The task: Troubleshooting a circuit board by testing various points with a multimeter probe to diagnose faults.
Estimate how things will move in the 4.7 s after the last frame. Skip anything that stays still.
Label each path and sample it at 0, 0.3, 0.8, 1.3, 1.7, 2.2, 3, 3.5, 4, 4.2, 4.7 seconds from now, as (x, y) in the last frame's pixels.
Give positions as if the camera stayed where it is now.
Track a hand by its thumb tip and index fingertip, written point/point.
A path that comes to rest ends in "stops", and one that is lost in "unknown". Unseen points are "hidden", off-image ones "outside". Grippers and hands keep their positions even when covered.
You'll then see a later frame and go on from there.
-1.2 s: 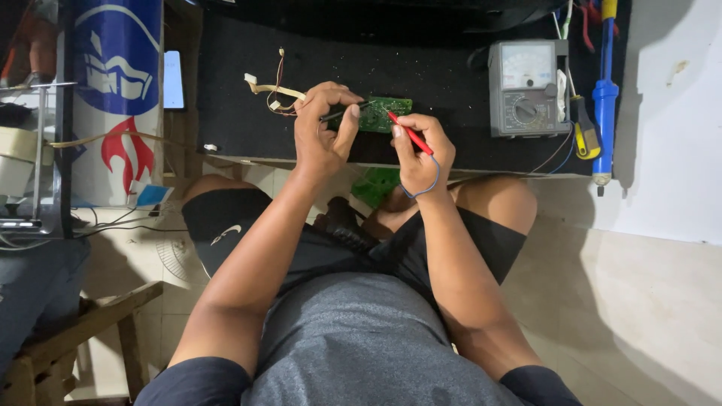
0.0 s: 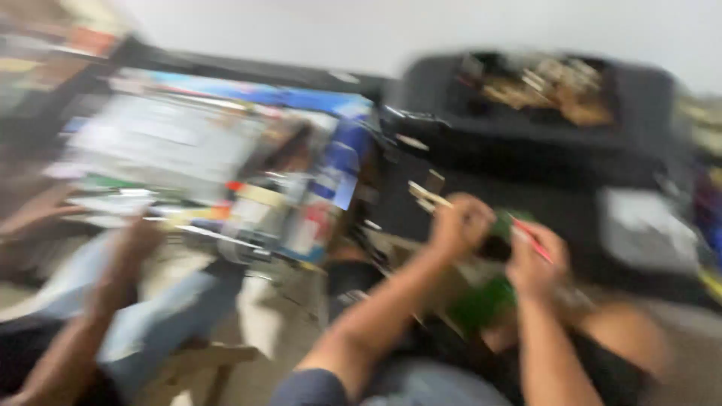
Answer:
red multimeter probe: (532, 242) (529, 245) (531, 241) (546, 230) (556, 232) (545, 234) (540, 232) (535, 234) (525, 243) stops
green circuit board with wires: (503, 232) (503, 232) (503, 232) (506, 220) (509, 219) stops
right hand: (527, 230)/(528, 226) (519, 236)/(520, 230) (521, 229)/(523, 225) (538, 220)/(539, 217) (551, 225)/(549, 219) (535, 224)/(536, 220) (529, 228)/(531, 222) (524, 228)/(526, 224) (516, 235)/(514, 232) stops

